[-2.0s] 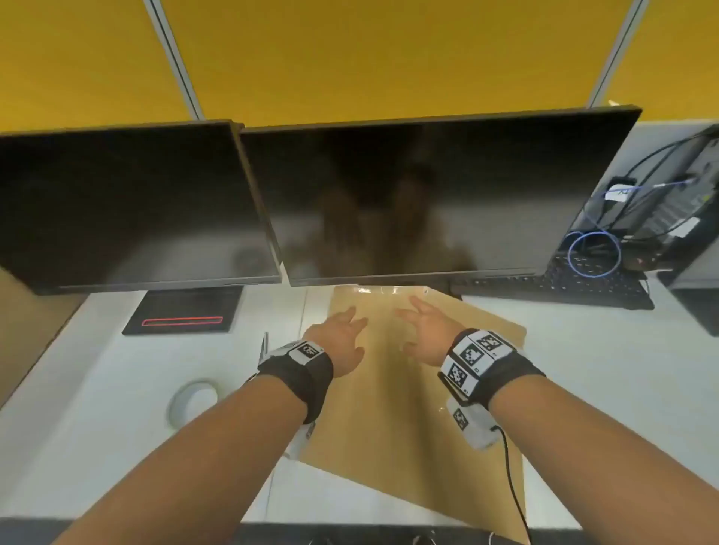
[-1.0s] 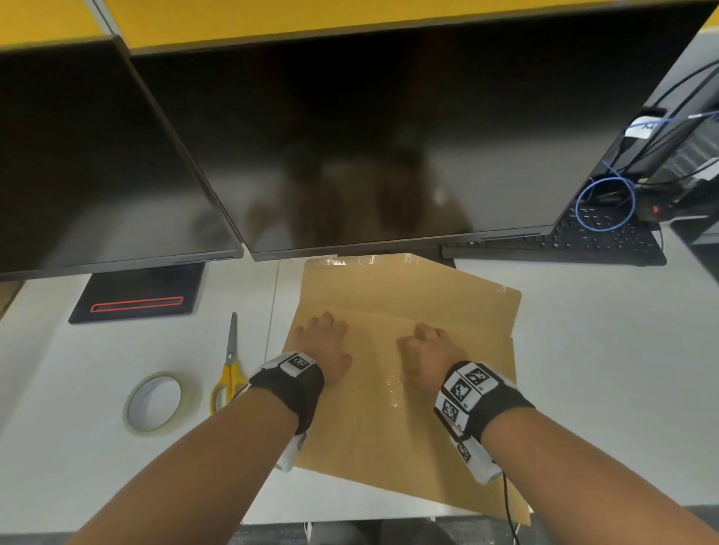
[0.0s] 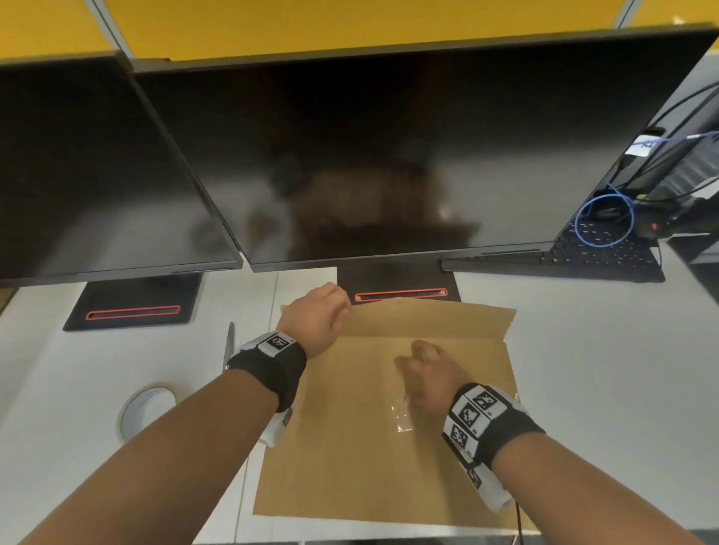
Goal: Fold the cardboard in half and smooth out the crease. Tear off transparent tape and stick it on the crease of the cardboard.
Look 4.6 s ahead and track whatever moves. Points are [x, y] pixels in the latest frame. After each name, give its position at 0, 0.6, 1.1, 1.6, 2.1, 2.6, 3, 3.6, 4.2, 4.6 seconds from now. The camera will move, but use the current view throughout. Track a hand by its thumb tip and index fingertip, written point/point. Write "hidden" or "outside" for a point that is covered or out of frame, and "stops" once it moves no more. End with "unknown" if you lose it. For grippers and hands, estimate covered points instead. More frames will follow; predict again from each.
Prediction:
roll of transparent tape: [147, 411] [147, 411] [147, 411] [147, 411] [190, 399] [237, 384] [279, 372] [342, 355] [346, 354] [343, 364]
left hand: [346, 305]/[347, 303] [322, 384]/[342, 361] [334, 397]/[341, 363] [309, 379]/[312, 354] [174, 387]/[155, 380] [181, 377]/[178, 364] [277, 340]/[280, 337] [320, 326]/[336, 329] [331, 349]/[332, 344] [311, 348]/[313, 354]
right hand: [407, 398]/[398, 359] [394, 398]/[393, 401] [373, 405]/[361, 359] [354, 404]/[339, 370] [349, 389]/[335, 372] [354, 382]/[337, 367] [344, 381]/[338, 370] [346, 372]/[349, 371] [337, 358]/[343, 365] [343, 367]/[348, 371]

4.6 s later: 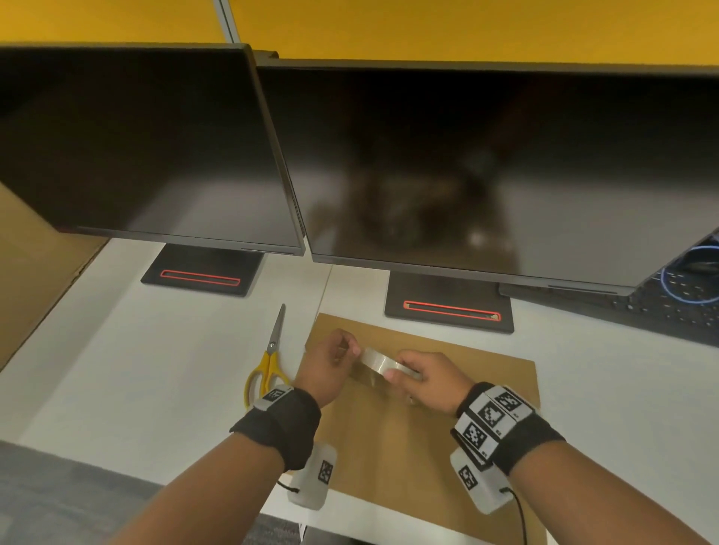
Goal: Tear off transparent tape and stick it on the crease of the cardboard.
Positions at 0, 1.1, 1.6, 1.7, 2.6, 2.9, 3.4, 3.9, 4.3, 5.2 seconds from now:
roll of transparent tape: [384, 367] [390, 375] [408, 391] [406, 393] [414, 397] hidden hidden hidden hidden [418, 387]
left hand: [355, 345]/[357, 351] [304, 341]/[316, 343] [305, 347]/[311, 349] [302, 347]/[310, 350] [292, 350]/[303, 356] [299, 344]/[302, 350] [301, 350]/[308, 350] [308, 350]/[307, 351] [329, 382]/[346, 363] [363, 408]/[372, 369]
right hand: [384, 370]/[388, 375] [392, 365]/[404, 388] [389, 366]/[420, 390] [396, 370]/[417, 395] [406, 380]/[423, 395] [398, 387]/[422, 397] [401, 388]/[418, 391] [410, 386]/[414, 388] [408, 384]/[407, 379] [404, 389]/[412, 388]

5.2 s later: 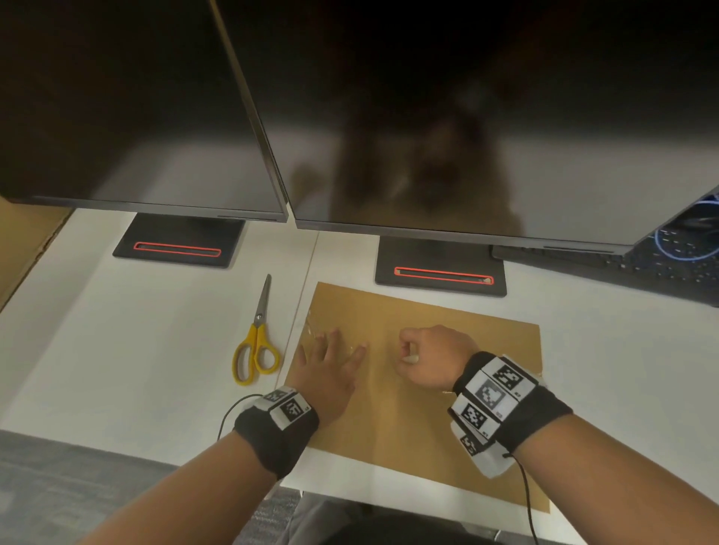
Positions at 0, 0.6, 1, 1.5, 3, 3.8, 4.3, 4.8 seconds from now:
roll of transparent tape: [411, 355] [413, 365] [414, 371] [411, 374] hidden [460, 387] [454, 388] [454, 388]
left hand: [356, 376]/[363, 338] [366, 388]/[373, 346] [373, 393]/[375, 347] [374, 394]/[386, 348] [386, 407]/[410, 365] [386, 405]/[416, 365] [287, 327]/[280, 308] [275, 336]/[252, 318]
right hand: [396, 357]/[404, 356] [414, 358]/[420, 352] [408, 359]/[429, 375] [411, 362]/[427, 361] [427, 366]/[443, 370] [431, 368]/[456, 375] [438, 369]/[446, 375] [434, 367]/[450, 376]

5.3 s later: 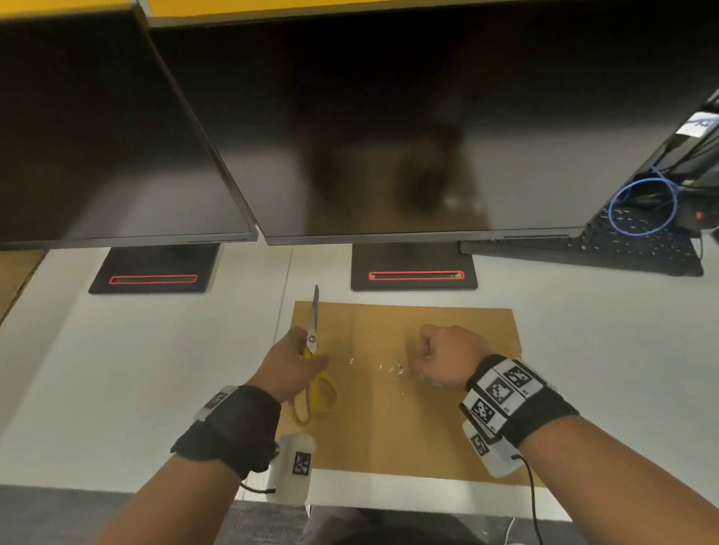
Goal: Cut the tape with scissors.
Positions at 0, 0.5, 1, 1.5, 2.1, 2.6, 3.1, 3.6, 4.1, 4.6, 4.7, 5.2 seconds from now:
roll of transparent tape: [431, 379] [431, 373] [430, 366] [430, 366] [424, 369] [419, 372] [441, 354] [444, 349] stops
yellow-handled scissors: [312, 357] [428, 350] [400, 343] [388, 340] [404, 322] [415, 314] [452, 358] [439, 432] [426, 446] [419, 426] [420, 424] [418, 395]
left hand: [329, 353]/[318, 346] [420, 344]/[413, 341] [423, 348]/[404, 337] [416, 345]/[408, 337] [412, 307]/[428, 336] [432, 374]/[432, 367] [442, 349]/[440, 348] [443, 339]/[443, 340] [442, 340]/[442, 341] [441, 333]/[441, 335] [441, 334]/[441, 338] [446, 339]/[443, 340]
right hand: [412, 358]/[424, 353] [420, 345]/[425, 354] [395, 369]/[421, 360] [401, 391]/[409, 361] [418, 361]/[412, 320] [432, 351]/[420, 310] [450, 400]/[456, 364] [449, 478]/[446, 432] [430, 482]/[434, 444] [419, 466]/[424, 427] [417, 463]/[423, 427] [420, 423]/[430, 389]

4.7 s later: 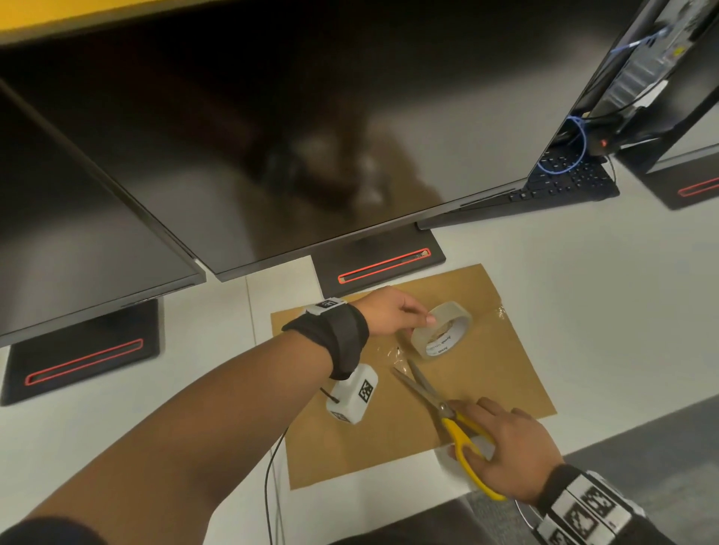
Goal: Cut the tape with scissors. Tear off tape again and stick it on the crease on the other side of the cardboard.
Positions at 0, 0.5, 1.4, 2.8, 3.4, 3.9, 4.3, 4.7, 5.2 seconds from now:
roll of transparent tape: [443, 330] [446, 331] [449, 334] [449, 318] [454, 318] [458, 316] stops
yellow-handled scissors: [454, 420] [441, 391] [445, 402] [516, 387] [544, 314] [536, 318] [559, 299] stops
left hand: [434, 319]/[432, 322] [439, 322]/[435, 324] [441, 322]/[438, 325] [447, 311]/[443, 315] [448, 309]/[444, 315] [453, 309]/[449, 314] [457, 310]/[456, 314] [373, 285]/[382, 310] [415, 322]/[416, 319]
right hand: [451, 453]/[443, 414] [441, 412]/[436, 374] [444, 417]/[434, 379] [525, 415]/[499, 377] [543, 335]/[543, 317] [537, 334]/[529, 320] [450, 331]/[443, 297] [457, 330]/[461, 309] [458, 336]/[463, 315]

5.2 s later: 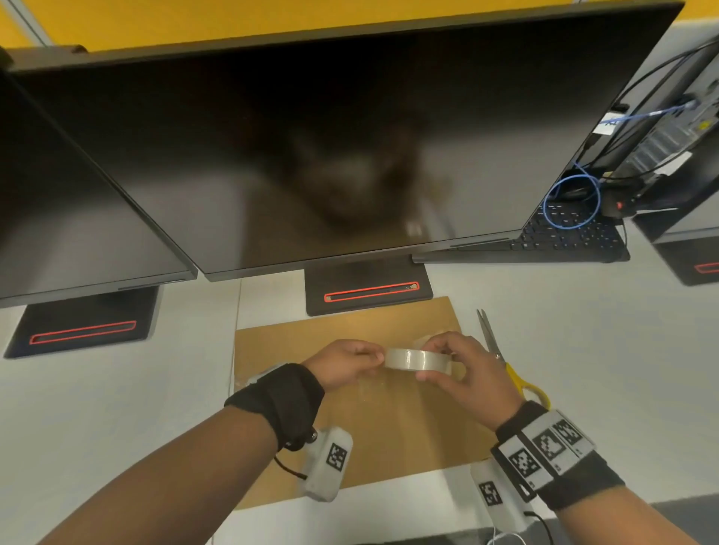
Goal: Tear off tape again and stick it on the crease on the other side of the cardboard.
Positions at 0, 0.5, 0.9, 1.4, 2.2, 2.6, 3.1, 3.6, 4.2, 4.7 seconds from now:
roll of transparent tape: [418, 361] [420, 365] [412, 371] [427, 380] [438, 370] [455, 359] [448, 297] [446, 330] [445, 346] [418, 347]
left hand: [382, 353]/[387, 350] [384, 346]/[389, 349] [392, 329]/[396, 334] [405, 335]/[411, 341] [385, 349]/[400, 332] [383, 384]/[406, 357] [383, 385]/[405, 360] [389, 360]/[406, 350] [414, 359]/[417, 332] [419, 377]/[417, 361]
right hand: [417, 375]/[424, 355] [418, 391]/[430, 368] [400, 335]/[401, 326] [406, 344]/[406, 344] [427, 337]/[429, 337] [442, 320]/[442, 325] [459, 262]/[457, 267] [449, 299]/[447, 305] [447, 314]/[446, 319] [436, 319]/[429, 323]

